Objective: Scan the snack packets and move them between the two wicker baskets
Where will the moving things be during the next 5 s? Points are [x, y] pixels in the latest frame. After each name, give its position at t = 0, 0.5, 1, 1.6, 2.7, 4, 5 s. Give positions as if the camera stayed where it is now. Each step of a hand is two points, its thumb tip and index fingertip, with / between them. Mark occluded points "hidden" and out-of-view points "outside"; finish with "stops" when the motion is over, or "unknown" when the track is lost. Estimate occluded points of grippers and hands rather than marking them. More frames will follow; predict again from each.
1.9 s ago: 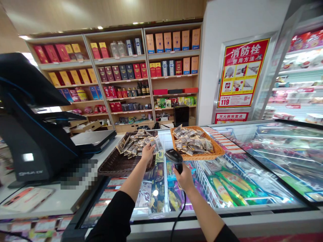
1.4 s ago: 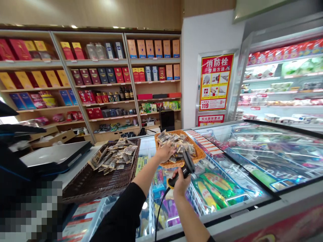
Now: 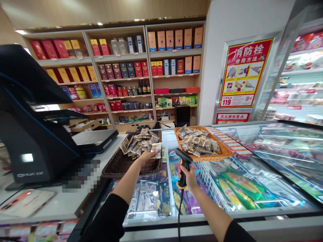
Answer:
black handheld barcode scanner: [185, 161] [174, 163] [174, 162] [209, 161] [181, 163] [191, 162] [195, 158]
small snack packet: [156, 151] [153, 143] [152, 144] [183, 129] hidden hidden hidden
small snack packet: hidden hidden hidden hidden [145, 149] [150, 144] hidden
left hand: [159, 150]/[157, 152] [154, 146]/[153, 143] [152, 146]/[152, 143] [183, 136]/[182, 130] [149, 150]/[149, 150] [152, 145]/[150, 142] [173, 141]/[172, 139]
right hand: [181, 165]/[181, 166] [174, 174]/[174, 169] [173, 174]/[174, 171] [202, 161]/[204, 166] [177, 167]/[179, 168] [184, 166]/[186, 168] [189, 163]/[190, 166]

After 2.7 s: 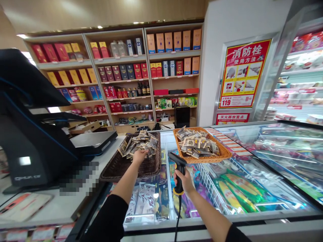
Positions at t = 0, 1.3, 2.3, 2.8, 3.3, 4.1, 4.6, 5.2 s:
black handheld barcode scanner: [180, 165] [189, 164] [193, 159] [173, 168] [175, 168] [176, 166] [185, 161] [180, 162]
small snack packet: [144, 151] [149, 145] hidden hidden hidden hidden hidden hidden
small snack packet: hidden hidden hidden hidden [141, 157] [141, 158] [163, 145] [162, 145]
left hand: [148, 152]/[148, 152] [150, 147]/[148, 144] [171, 142]/[170, 140] [137, 158]/[138, 151] [142, 159]/[137, 158] [142, 159]/[141, 157] [165, 148]/[164, 143] [164, 148]/[162, 143]
right hand: [175, 170]/[177, 170] [182, 168]/[184, 170] [187, 165]/[188, 168] [169, 175]/[170, 174] [171, 176]/[174, 177] [173, 175]/[175, 175] [183, 170]/[183, 169] [179, 172]/[179, 169]

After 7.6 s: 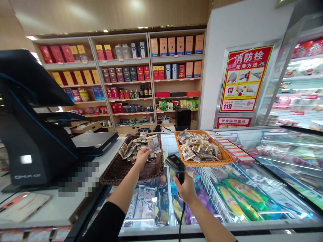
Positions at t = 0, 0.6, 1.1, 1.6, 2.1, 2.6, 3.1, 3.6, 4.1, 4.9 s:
black handheld barcode scanner: [177, 165] [176, 166] [193, 164] [231, 166] [204, 160] [183, 167] [184, 166] [194, 170] [189, 172] [203, 172]
small snack packet: [154, 145] [156, 145] [158, 143] [210, 146] hidden hidden hidden hidden hidden hidden
small snack packet: hidden hidden hidden hidden hidden [150, 156] [148, 153] [167, 150] stops
left hand: [153, 150]/[151, 151] [155, 151]/[151, 152] [159, 147]/[158, 147] [208, 147]/[208, 143] [157, 151]/[159, 150] [151, 158]/[149, 156] [149, 155]/[148, 154] [169, 150]/[168, 147] stops
right hand: [176, 176]/[176, 172] [174, 177]/[174, 173] [188, 169]/[190, 171] [226, 167]/[225, 170] [198, 166]/[200, 169] [180, 172]/[181, 174] [180, 172]/[182, 173] [193, 181]/[193, 179] [190, 185]/[188, 178] [198, 178]/[200, 180]

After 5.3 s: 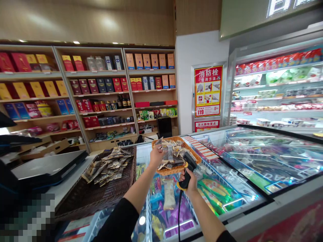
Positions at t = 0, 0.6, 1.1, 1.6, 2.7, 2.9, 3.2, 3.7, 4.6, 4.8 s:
black handheld barcode scanner: [190, 165] [185, 168] [153, 184] [153, 187] [164, 177] [161, 176] [164, 176] [158, 179] [159, 179] [161, 178]
small snack packet: hidden hidden hidden hidden [127, 177] [126, 173] [139, 163] stops
left hand: [165, 151]/[161, 146] [137, 162]/[135, 158] [110, 210]/[114, 208] [109, 225]/[120, 210] [128, 183]/[123, 181] [126, 170]/[126, 170] [137, 162]/[137, 159] stops
right hand: [186, 169]/[185, 168] [181, 173]/[180, 176] [149, 194]/[150, 195] [150, 197]/[152, 201] [159, 183]/[162, 183] [157, 184]/[160, 185] [163, 186]/[164, 183] [160, 191]/[160, 186] [160, 191]/[160, 187] [161, 189]/[161, 186]

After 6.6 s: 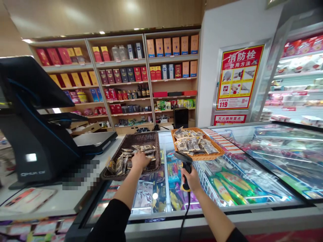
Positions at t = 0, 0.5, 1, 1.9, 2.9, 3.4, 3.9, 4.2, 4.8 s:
black handheld barcode scanner: [186, 163] [186, 163] [185, 163] [176, 162] [184, 161] [203, 159] [198, 159] [179, 164] [181, 165]
small snack packet: hidden [149, 158] [153, 145] [159, 144] [159, 145] [182, 141] hidden hidden hidden
left hand: [151, 158]/[145, 157] [152, 162]/[145, 156] [158, 147]/[152, 146] [161, 145]/[160, 143] [161, 145]/[160, 144] [183, 146]/[183, 140] [179, 149]/[182, 144] [146, 152]/[146, 151] [147, 159]/[144, 152]
right hand: [181, 168]/[184, 169] [181, 168]/[184, 170] [181, 168]/[183, 170] [177, 173]/[176, 167] [181, 168]/[182, 168] [196, 161]/[198, 166] [191, 162]/[194, 166] [176, 170]/[178, 170] [177, 170]/[179, 171]

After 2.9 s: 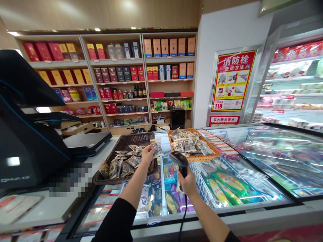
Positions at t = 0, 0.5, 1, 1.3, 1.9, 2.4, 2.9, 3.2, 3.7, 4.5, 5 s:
black handheld barcode scanner: [181, 162] [199, 160] [195, 160] [176, 165] [178, 166] [177, 166] [178, 163] [178, 162] [176, 161] [203, 159] [196, 156]
small snack packet: [156, 147] [178, 142] hidden hidden hidden hidden hidden hidden hidden hidden hidden
small snack packet: hidden hidden hidden hidden hidden [142, 152] [151, 143] [160, 146] [159, 146] [178, 131] hidden
left hand: [157, 147]/[157, 145] [179, 147]/[180, 141] [176, 150]/[179, 145] [142, 153]/[142, 152] [143, 161]/[140, 153] [146, 158]/[138, 146] [153, 147]/[150, 145] [160, 148]/[159, 147] [160, 147]/[159, 149] [187, 140]/[184, 136] [165, 142]/[164, 141]
right hand: [178, 170]/[179, 170] [192, 162]/[194, 167] [188, 164]/[190, 167] [173, 171]/[175, 172] [174, 172]/[176, 173] [173, 173]/[175, 174] [176, 172]/[177, 172] [176, 171]/[176, 169] [175, 172]/[175, 170] [203, 160]/[198, 165] [193, 160]/[191, 165]

